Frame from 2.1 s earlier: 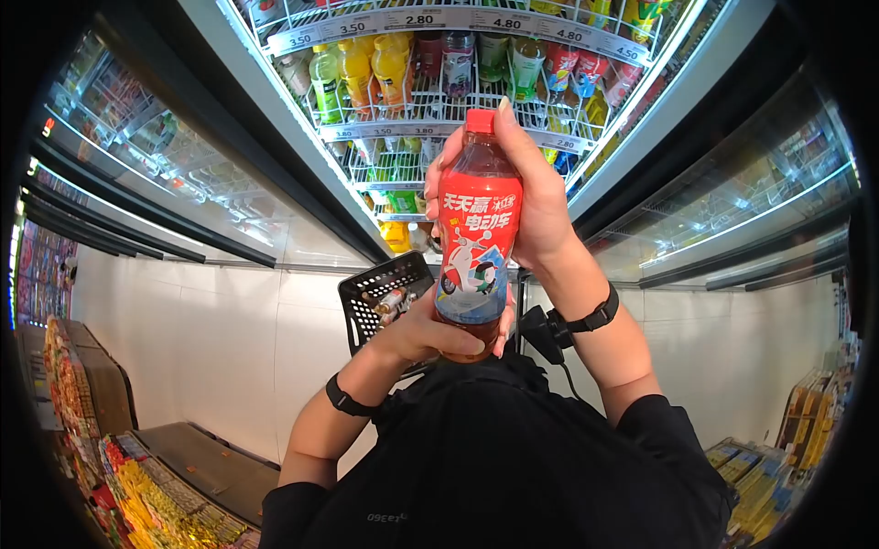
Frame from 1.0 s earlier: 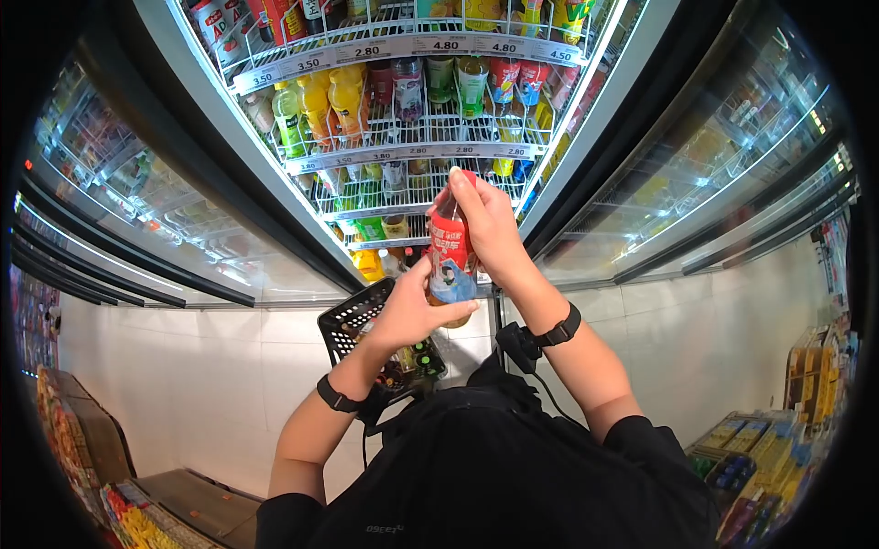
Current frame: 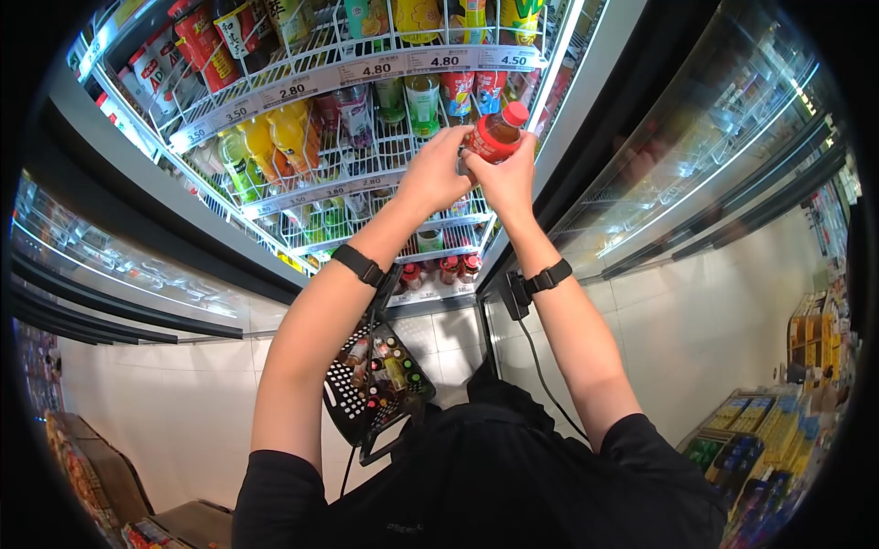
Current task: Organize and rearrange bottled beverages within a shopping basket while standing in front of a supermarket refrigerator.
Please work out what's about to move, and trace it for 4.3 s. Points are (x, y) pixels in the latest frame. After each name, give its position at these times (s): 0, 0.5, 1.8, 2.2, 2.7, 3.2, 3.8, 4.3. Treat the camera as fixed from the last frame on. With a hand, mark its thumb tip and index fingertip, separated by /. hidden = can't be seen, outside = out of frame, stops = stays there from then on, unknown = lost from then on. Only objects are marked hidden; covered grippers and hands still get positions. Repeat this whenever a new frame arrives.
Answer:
red-label iced tea bottle: (492, 140) (486, 111) (456, 90) (450, 103) stops
left hand: (477, 174)/(468, 133) (470, 130)/(468, 97) (456, 113)/(438, 95) (334, 283)/(325, 284) (354, 418)/(352, 424) (380, 434)/(378, 438) (375, 427)/(373, 432) (371, 412)/(368, 419)
right hand: (469, 150)/(507, 130) (467, 126)/(501, 97) (455, 101)/(470, 66) (449, 140)/(448, 127) (395, 403)/(402, 397) (418, 402)/(421, 399) (415, 385)/(419, 382) (411, 378)/(415, 378)

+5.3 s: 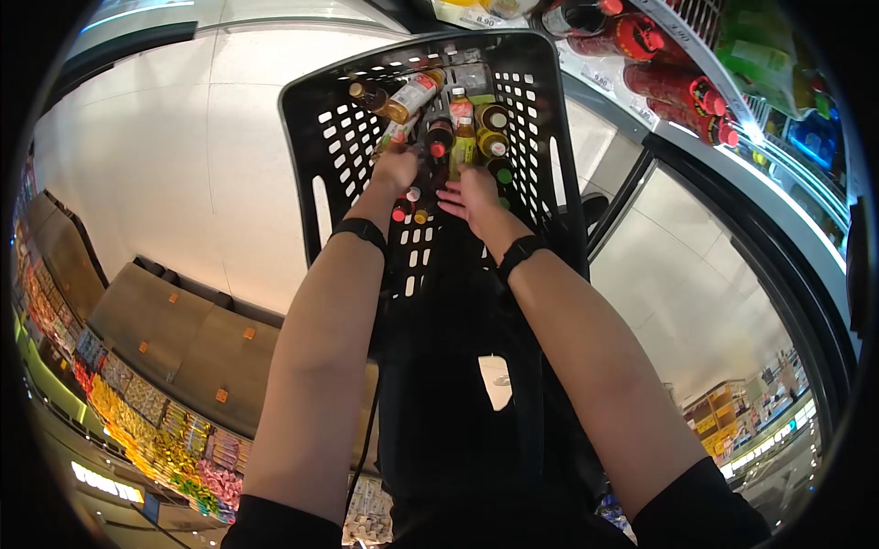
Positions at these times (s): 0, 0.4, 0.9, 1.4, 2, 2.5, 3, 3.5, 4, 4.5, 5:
dark herbal tea bottle with red cap: (439, 139) (438, 137) (441, 169) (505, 524) hidden hidden hidden hidden hidden hidden hidden
left hand: (415, 149)/(412, 153) (430, 129)/(439, 132) (427, 170)/(432, 161) (440, 465)/(493, 483) unknown
right hand: (457, 164)/(457, 167) (443, 121)/(453, 131) (444, 165)/(455, 157) outside/(508, 518) unknown

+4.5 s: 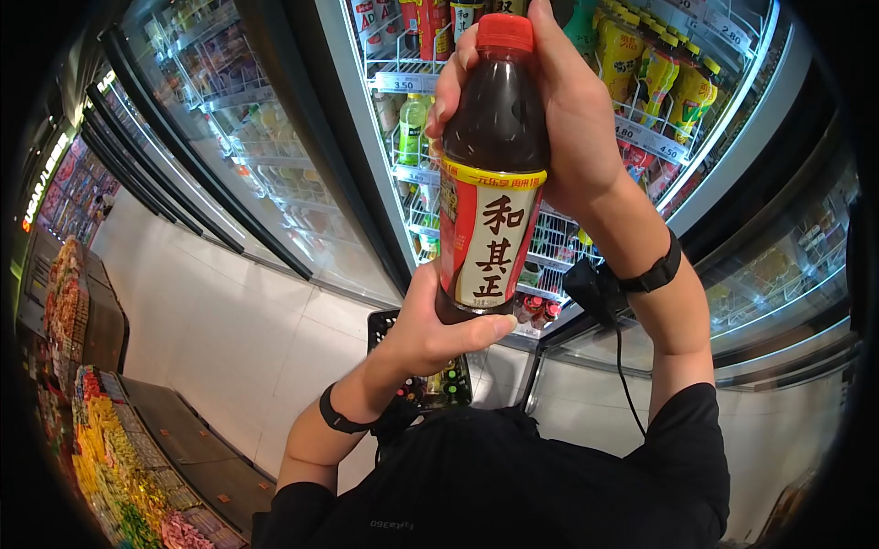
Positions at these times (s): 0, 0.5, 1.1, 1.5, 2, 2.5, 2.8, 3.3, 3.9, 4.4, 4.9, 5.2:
dark herbal tea bottle with red cap: (490, 185) (472, 183) (442, 113) outside outside (454, 12) (460, 12) (457, 16) hidden hidden hidden hidden
left hand: (509, 325)/(505, 259) (494, 311)/(493, 261) (466, 184)/(451, 154) (452, 32)/(426, 1) (465, 27)/outside (463, 46)/(439, 14) (466, 46)/(439, 13) (414, 299)/(410, 300) (387, 418)/(380, 424) (393, 411)/(389, 415) (412, 385)/(408, 389) (416, 378)/(411, 382)
right hand: outside/(472, 57) outside/(445, 59) (428, 44)/(438, 56) outside outside outside outside (420, 287)/(419, 276) (500, 382)/(506, 388) (479, 381)/(483, 385) (447, 377)/(453, 379) (424, 376)/(429, 381)

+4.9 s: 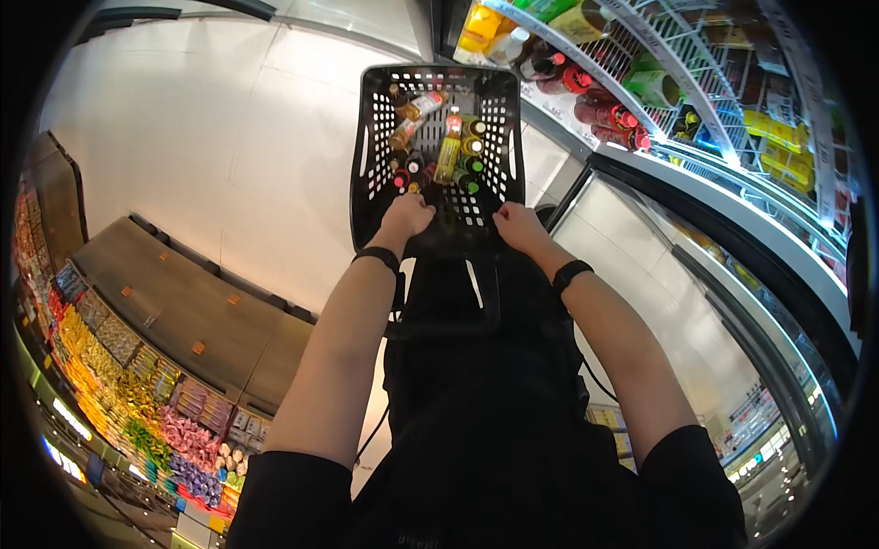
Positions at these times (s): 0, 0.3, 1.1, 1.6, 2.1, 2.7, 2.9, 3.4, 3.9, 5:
yellow-label lemon tea bottle with cream cap: (475, 128) (475, 128) (473, 126) (466, 124) (456, 214) (656, 486) (731, 524) hidden hidden hidden
left hand: (432, 210)/(423, 211) (434, 185)/(424, 186) (439, 153)/(434, 153) (424, 175)/(416, 165) (437, 252)/(437, 218) outside/(634, 513) outside/(688, 547) unknown
right hand: (494, 215)/(500, 216) (451, 192)/(456, 198) (469, 129)/(485, 125) (465, 134)/(475, 130) (470, 199)/(474, 191) unknown

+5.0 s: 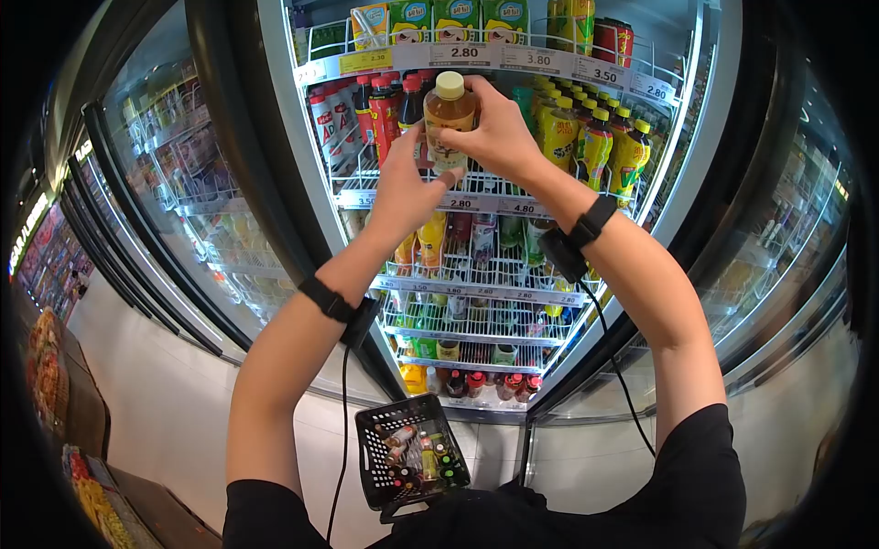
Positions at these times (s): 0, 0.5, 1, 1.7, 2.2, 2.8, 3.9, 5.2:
yellow-label lemon tea bottle with cream cap: (449, 130) (449, 141) (449, 130) (448, 170) hidden hidden hidden hidden
left hand: (461, 174)/(431, 127) (451, 161)/(428, 143) (455, 152)/(430, 146) (375, 363)/(370, 363) (374, 497)/(373, 503) (386, 498)/(384, 502) (397, 473)/(395, 477) (406, 469)/(402, 478)
right hand: (438, 131)/(453, 89) (442, 143)/(448, 112) (446, 125)/(461, 93) (433, 332)/(431, 320) (464, 466)/(467, 467) (461, 465)/(464, 465) (424, 471)/(427, 473) (407, 467)/(413, 477)

